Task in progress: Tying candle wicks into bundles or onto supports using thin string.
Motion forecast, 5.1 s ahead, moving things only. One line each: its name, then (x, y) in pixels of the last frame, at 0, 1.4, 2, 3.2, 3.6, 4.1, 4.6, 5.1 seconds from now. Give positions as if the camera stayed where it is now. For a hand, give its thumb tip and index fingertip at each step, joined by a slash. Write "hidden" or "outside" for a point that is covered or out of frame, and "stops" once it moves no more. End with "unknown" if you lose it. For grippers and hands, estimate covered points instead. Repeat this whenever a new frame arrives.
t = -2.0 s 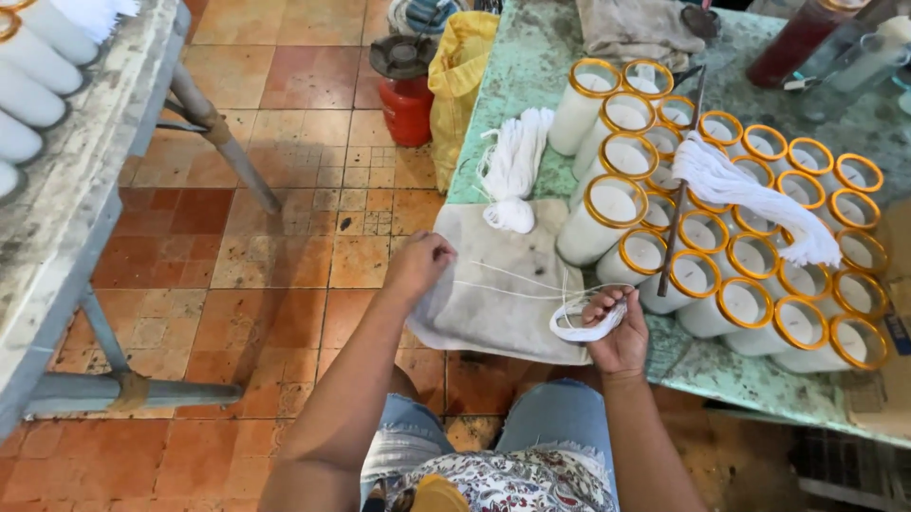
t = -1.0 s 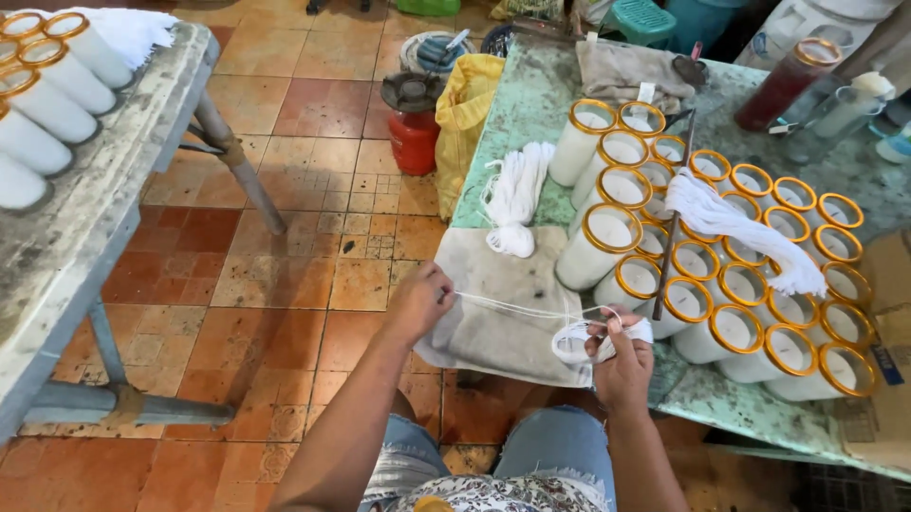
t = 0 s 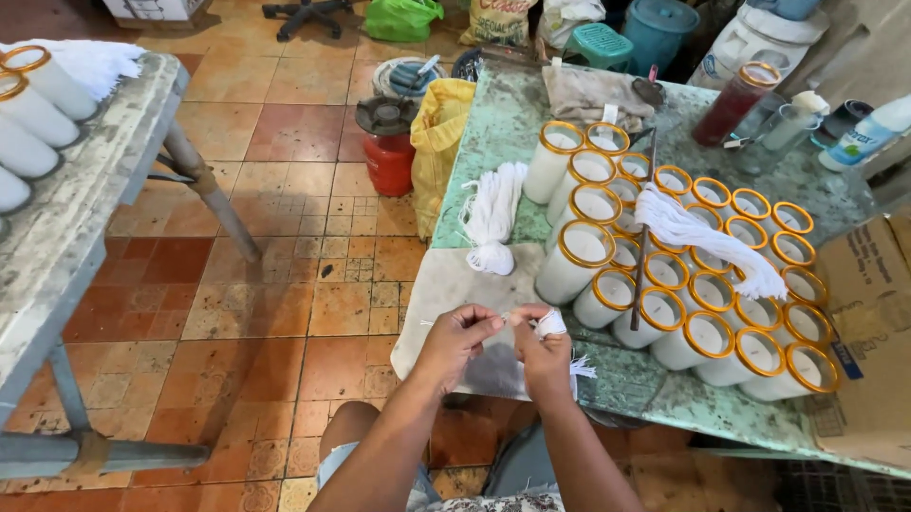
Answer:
small bundle of knotted white wicks: (552, 326) (538, 331) (518, 342) (547, 345) (555, 346) (555, 338) (545, 346) (559, 365)
single white wick string: hidden hidden hidden hidden (431, 244) (345, 279) (503, 320) (506, 320)
left hand: (504, 322)/(500, 319) (503, 316)/(502, 314) (511, 314)/(513, 307) (471, 264)/(470, 264) (391, 244)/(394, 245) (422, 280)/(435, 277) (493, 319)/(497, 314) (433, 321)/(439, 314)
right hand: (516, 318)/(516, 318) (519, 313)/(513, 313) (502, 358)/(506, 360) (482, 305)/(511, 255) (483, 306)/(512, 254) (485, 306)/(520, 259) (543, 331)/(541, 326) (595, 333)/(592, 332)

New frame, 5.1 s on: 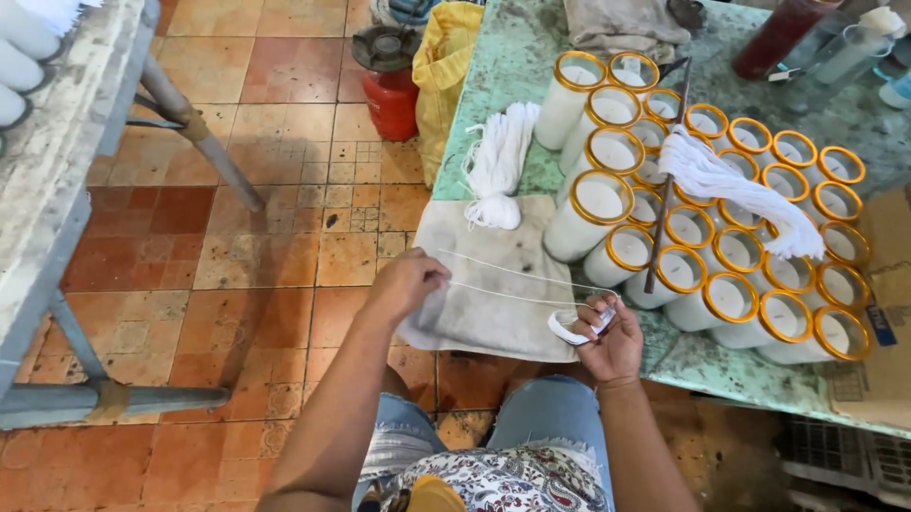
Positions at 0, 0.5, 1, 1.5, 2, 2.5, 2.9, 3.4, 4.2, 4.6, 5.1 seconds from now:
small bundle of knotted white wicks: (575, 333) (576, 338) (602, 332) (553, 282) (530, 288) (497, 316) (494, 310) (524, 308) (590, 234) (509, 333) (522, 299)
single white wick string: (520, 286) (510, 279) (509, 283) (476, 314) (477, 284) (476, 308) (469, 319) (443, 321) (464, 288) (479, 264) (482, 267)
left hand: (441, 286)/(447, 279) (438, 253)/(438, 253) (423, 255)/(425, 259) (447, 279)/(454, 272) (480, 288)/(479, 282) (474, 304)/(478, 293) (473, 311)/(479, 306) (436, 283)/(439, 283) (376, 215)/(388, 217) (469, 223)/(481, 225) (483, 260)/(489, 253)
right hand: (616, 300)/(612, 300) (603, 305)/(600, 299) (601, 319)/(603, 319) (514, 283)/(514, 283) (486, 279)/(489, 275) (580, 267)/(483, 241) (577, 267)/(485, 237) (526, 286)/(513, 244) (520, 272)/(616, 125) (499, 310)/(528, 325) (494, 284)/(477, 275)

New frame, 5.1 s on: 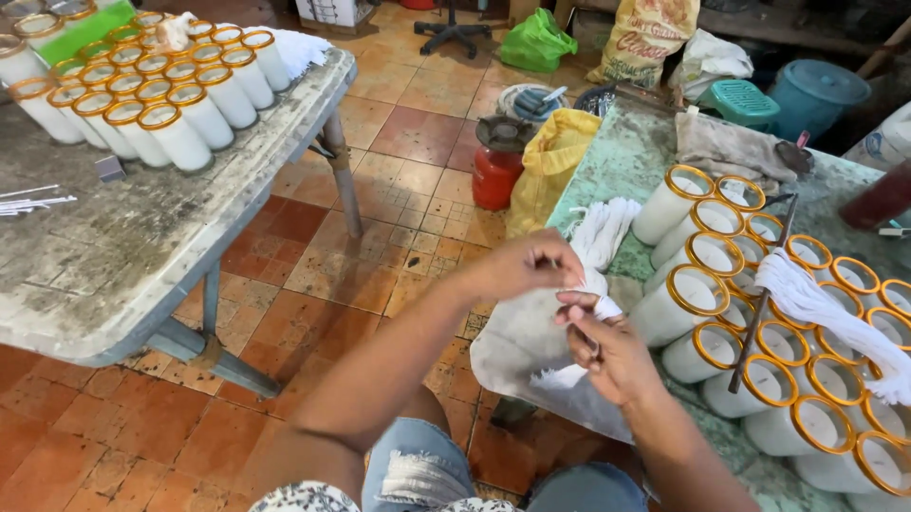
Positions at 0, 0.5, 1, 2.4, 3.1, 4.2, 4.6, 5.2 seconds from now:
small bundle of knotted white wicks: (595, 330) (592, 346) (608, 347) (576, 343) (559, 363) (624, 370) (620, 370) (612, 381)
single white wick string: (569, 292) (570, 312) (571, 320) (584, 323) (568, 327) hidden hidden hidden
single white wick string: hidden hidden hidden hidden hidden hidden (535, 270) (557, 338)
left hand: (575, 282)/(581, 279) (562, 311)/(563, 305) (562, 318)/(563, 317) (573, 325)/(573, 316) (569, 325)/(572, 312) (565, 290)/(558, 288) (499, 275)/(494, 276) (560, 341)/(557, 338)
right hand: (574, 312)/(560, 302) (577, 326)/(576, 321) (579, 324)/(574, 325) (618, 317)/(600, 325) (562, 356)/(569, 358) (582, 305)/(598, 282) (567, 321)/(591, 286) (544, 350)/(547, 330)

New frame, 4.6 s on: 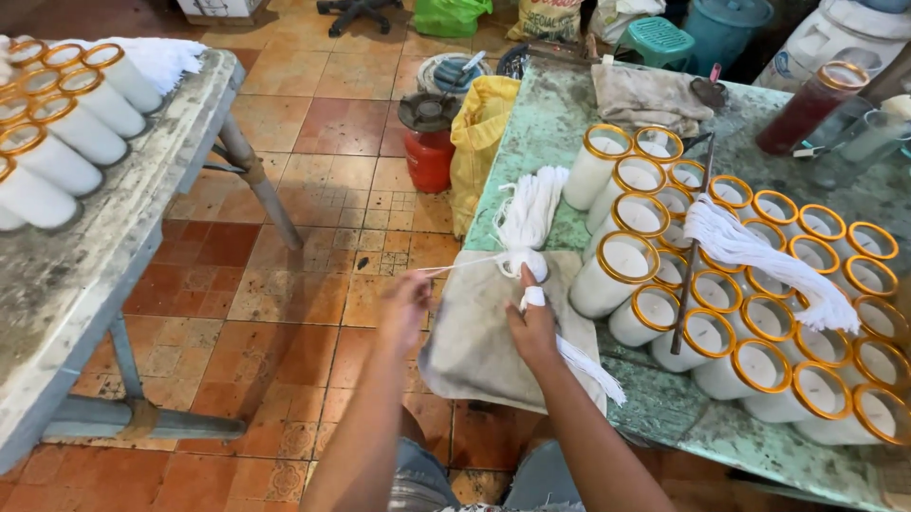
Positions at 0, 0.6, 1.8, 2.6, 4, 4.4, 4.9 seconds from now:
small bundle of knotted white wicks: (567, 346) (560, 361) (582, 375) (584, 376) (558, 353) (576, 352) (543, 356)
single white wick string: (463, 263) (498, 330) (526, 333) (526, 331) (517, 338) (524, 340) (517, 330)
left hand: (427, 277)/(421, 278) (499, 334)/(496, 331) (436, 302)/(439, 296) (456, 325)/(455, 323) (526, 341)/(536, 318) (519, 346)/(515, 342) (510, 332)/(510, 328)
right hand: (508, 306)/(525, 267) (488, 343)/(489, 322) (631, 350)/(619, 353) (628, 351)/(619, 352) (522, 340)/(530, 343) (532, 351)/(530, 339) (519, 339)/(520, 345)

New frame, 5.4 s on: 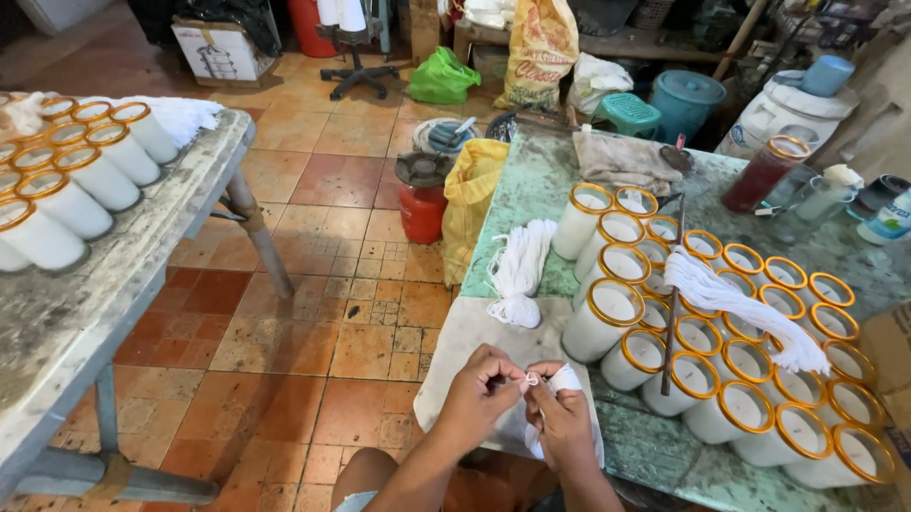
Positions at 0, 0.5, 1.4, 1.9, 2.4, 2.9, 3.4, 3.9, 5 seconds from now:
small bundle of knotted white wicks: (559, 390) (568, 394) (551, 413) (607, 408) (593, 405) (600, 403) (599, 403) (594, 403) (569, 389)
left hand: (524, 383)/(523, 382) (523, 378)/(518, 383) (537, 399)/(537, 402) (551, 423)/(562, 419) (545, 334)/(541, 283) (677, 240)/(671, 117) (533, 288)/(528, 272) (510, 318)/(512, 312) (507, 318)/(506, 320)
right hand: (532, 375)/(531, 377) (530, 379)/(531, 380) (508, 440)/(560, 335) (666, 360)/(667, 331) (536, 367)/(544, 340) (542, 370)/(555, 343) (543, 368)/(553, 343) (530, 364)/(536, 341) (518, 329)/(522, 305)

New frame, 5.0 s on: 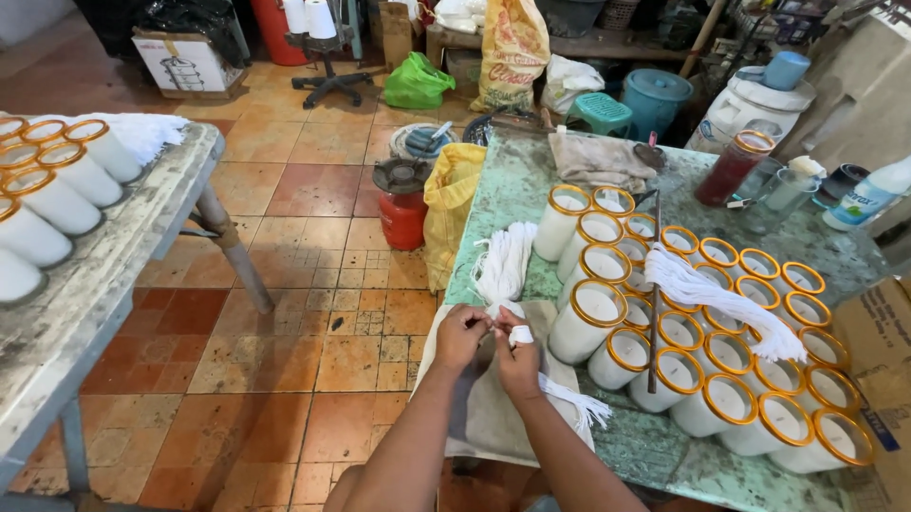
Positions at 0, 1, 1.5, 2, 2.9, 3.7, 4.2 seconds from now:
small bundle of knotted white wicks: (552, 384) (552, 380) (550, 403) (574, 379) (555, 385) (548, 385) (546, 386)
single white wick string: hidden (277, 356) (515, 374) (531, 357) (505, 381) (513, 375) (516, 372)
left hand: (489, 319)/(488, 320) (340, 297)/(336, 295) (511, 366)/(515, 369) (513, 366)/(515, 366) (514, 359)/(523, 371) (514, 364)/(514, 372) (525, 379)/(523, 364)
right hand: (500, 328)/(503, 305) (505, 326)/(507, 312) (530, 389)/(523, 393) (557, 357)/(549, 358) (525, 373)/(525, 376) (523, 369)/(514, 382) (529, 365)/(512, 383)

